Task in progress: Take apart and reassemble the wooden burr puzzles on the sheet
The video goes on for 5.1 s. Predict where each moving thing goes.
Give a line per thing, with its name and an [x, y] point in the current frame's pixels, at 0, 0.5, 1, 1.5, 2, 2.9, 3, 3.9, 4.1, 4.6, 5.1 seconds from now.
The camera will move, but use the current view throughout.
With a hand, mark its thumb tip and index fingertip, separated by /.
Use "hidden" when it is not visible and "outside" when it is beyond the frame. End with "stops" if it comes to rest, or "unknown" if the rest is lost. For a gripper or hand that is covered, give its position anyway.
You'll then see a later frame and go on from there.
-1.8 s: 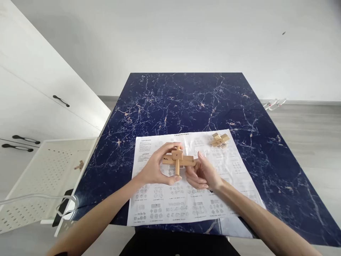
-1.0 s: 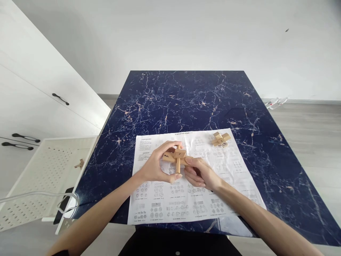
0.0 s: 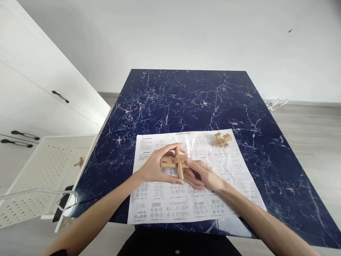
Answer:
brown notched wooden slat: [180, 161] [179, 157] [179, 156] [180, 156] [174, 161] [157, 138] stops
brown wooden slat with side notch: [175, 162] [173, 164] [174, 158] [174, 159] [178, 152] [181, 147] [180, 147] [180, 159] [180, 162] [175, 163] [175, 161]
brown wooden slat with closed slot: [179, 164] [177, 169] [178, 164] [179, 164] [182, 151] [184, 150] [184, 150] [179, 160] [179, 164] [182, 169] [185, 168]
left hand: [183, 187]/[186, 146] [181, 187]/[190, 156] [178, 181]/[183, 147] [179, 181]/[183, 155] [178, 166]/[179, 162] [160, 135]/[159, 134] [163, 137]/[161, 134] [172, 152]/[175, 144] [173, 155]/[177, 145] [177, 160]/[180, 151] [172, 155]/[174, 148]
right hand: [187, 159]/[195, 179] [186, 162]/[194, 181] [186, 160]/[190, 178] [185, 161]/[191, 178] [187, 155]/[189, 171] [190, 152]/[191, 166] [190, 153]/[191, 167] [182, 164]/[183, 178] [180, 167]/[183, 159] [179, 166]/[181, 162] [182, 162]/[187, 162]

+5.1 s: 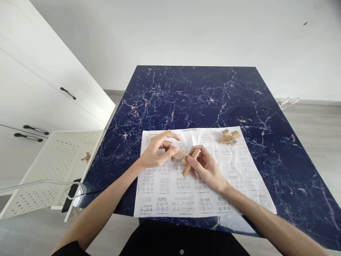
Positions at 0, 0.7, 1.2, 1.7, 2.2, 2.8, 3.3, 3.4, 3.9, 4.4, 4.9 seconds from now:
brown wooden slat with side notch: [181, 156] [183, 158] [184, 154] [185, 155] [188, 153] [188, 150] [189, 151] [189, 151] [179, 142] [180, 147] [182, 147]
brown wooden slat with closed slot: [191, 163] [194, 165] [195, 158] [197, 159] [201, 157] [202, 154] [205, 156] [206, 156] [212, 151] [194, 153] [186, 158]
left hand: [178, 149]/[181, 143] [178, 149]/[176, 149] [177, 146]/[175, 146] [178, 147]/[178, 148] [178, 146]/[179, 148] [177, 144]/[176, 147] [178, 144]/[176, 148] [178, 145]/[176, 149] [169, 135]/[167, 142] [172, 144]/[172, 143] [180, 153]/[179, 151]
right hand: [189, 156]/[193, 157] [190, 158]/[196, 160] [201, 157]/[190, 154] [200, 158]/[192, 157] [203, 157]/[193, 153] [202, 153]/[194, 149] [205, 158]/[195, 149] [206, 156]/[194, 150] [209, 151]/[200, 148] [194, 150]/[197, 159] [187, 157]/[190, 147]

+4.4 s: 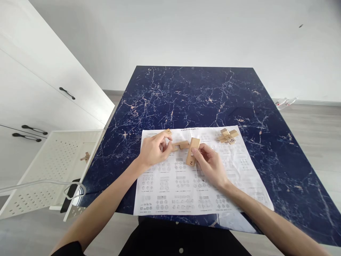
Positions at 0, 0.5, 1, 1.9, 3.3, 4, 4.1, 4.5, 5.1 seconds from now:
brown notched wooden slat: [164, 133] [164, 133] [164, 133] [153, 136] hidden [150, 131] stops
brown wooden slat with side notch: [180, 146] [181, 145] [181, 143] hidden hidden [155, 135] stops
brown wooden slat with closed slot: [193, 151] [185, 157] [180, 156] [176, 146] [162, 139] [159, 141] [159, 141] stops
pale notched wooden block: [226, 134] [226, 134] [226, 134] [226, 134] hidden hidden [212, 133] [188, 150] [185, 154]
pale notched wooden block with mark: [233, 134] [233, 134] [233, 134] [233, 134] [233, 134] [210, 146] [207, 147] [193, 154] [188, 154]
pale notched wooden block: [226, 139] [226, 139] [226, 139] [226, 139] hidden hidden hidden [185, 154] [182, 153]
left hand: [171, 143]/[171, 142] [179, 151]/[179, 150] [179, 160]/[193, 149] [178, 149]/[184, 142] [167, 137]/[165, 135] [176, 145]/[177, 146] [177, 146]/[178, 147] [184, 158]/[185, 150] [182, 156]/[182, 153]
right hand: [193, 149]/[196, 158] [186, 156]/[189, 146] [189, 153]/[189, 151] [189, 156]/[188, 153] [213, 135]/[225, 120] [206, 138]/[209, 133] [202, 142]/[202, 138] [188, 174]/[184, 174] [192, 156]/[194, 151]

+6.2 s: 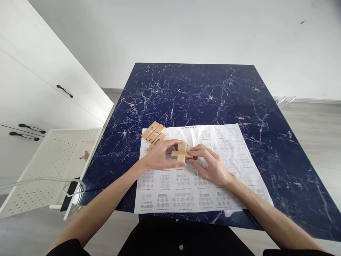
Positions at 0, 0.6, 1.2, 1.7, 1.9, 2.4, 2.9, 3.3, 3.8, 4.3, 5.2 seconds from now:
pale notched wooden block: [182, 151] [187, 156] [187, 155] [185, 143] [184, 144] [186, 137] [186, 137] [186, 137] [183, 136] [177, 137] [168, 138]
pale notched wooden block with mark: [186, 156] [183, 151] [191, 146] [186, 146] [188, 150] [191, 150] [191, 143] [194, 140] [189, 139] [183, 140] [176, 146]
pale notched wooden block: [177, 154] [176, 152] [187, 157] [183, 152] [184, 155] [186, 163] [190, 166] [172, 139] [170, 136] [172, 132] [163, 136]
left hand: [188, 167]/[188, 148] [189, 171]/[194, 145] [185, 148]/[189, 145] [180, 141]/[181, 144] [183, 146]/[183, 145] [190, 165]/[185, 159] [192, 171]/[189, 168] [178, 141]/[174, 132] [173, 139]/[174, 129] [172, 137]/[173, 124] [183, 150]/[183, 140]
right hand: [190, 160]/[188, 157] [187, 160]/[186, 154] [193, 149]/[193, 145] [194, 144]/[193, 138] [191, 150]/[188, 149] [189, 149]/[197, 158] [196, 139]/[200, 150] [196, 139]/[197, 135] [193, 147]/[190, 136] [189, 153]/[183, 140] [193, 150]/[185, 143]

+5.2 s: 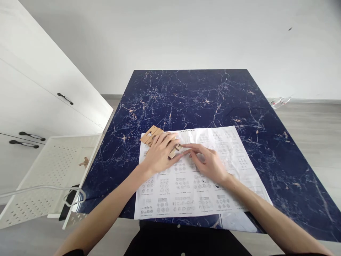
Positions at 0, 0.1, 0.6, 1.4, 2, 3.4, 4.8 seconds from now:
brown notched wooden slat: [149, 134] [147, 133] [143, 132] [143, 132] [143, 132] hidden [198, 151]
brown wooden slat with side notch: [154, 135] [152, 134] [149, 135] [149, 135] [149, 135] hidden [200, 155]
brown wooden slat with closed slot: [155, 146] [155, 146] [155, 146] [155, 146] hidden [144, 148] [204, 163]
pale notched wooden block with mark: [175, 150] [172, 147] [167, 142] stops
left hand: [182, 154]/[182, 144] [177, 147]/[178, 141] [181, 163]/[182, 168] [180, 161]/[180, 166] [166, 144]/[170, 146] [147, 155]/[148, 136] [201, 171]/[202, 143]
right hand: [191, 153]/[184, 147] [194, 150]/[187, 148] [191, 154]/[186, 158] [190, 155]/[185, 158] [189, 154]/[184, 157] [188, 155]/[183, 158] [204, 140]/[200, 141]

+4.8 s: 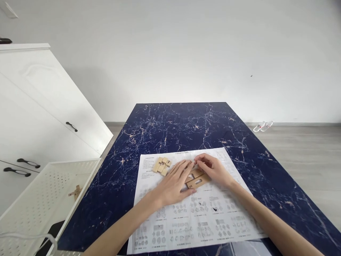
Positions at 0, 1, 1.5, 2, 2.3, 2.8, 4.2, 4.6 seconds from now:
brown notched wooden slat: [193, 171] [187, 165] stops
brown wooden slat with side notch: [195, 175] [193, 173] [195, 174] [189, 163] [185, 158] [189, 163] [190, 170] [189, 168]
brown wooden slat with closed slot: [199, 182] [199, 180] [200, 183] [200, 179] [203, 158] [201, 161] [199, 165] [192, 167]
left hand: [197, 192]/[196, 163] [183, 169]/[186, 162] [190, 177]/[190, 173] [180, 162]/[179, 171] [178, 159]/[182, 165] [186, 165]/[182, 171] [190, 173]/[185, 178] [190, 171]/[185, 177]
right hand: [198, 161]/[195, 162] [196, 187]/[194, 168] [196, 190]/[196, 175] [194, 181]/[200, 179] [202, 159]/[205, 168] [203, 157]/[200, 170] [194, 174]/[192, 153] [194, 174]/[187, 159]

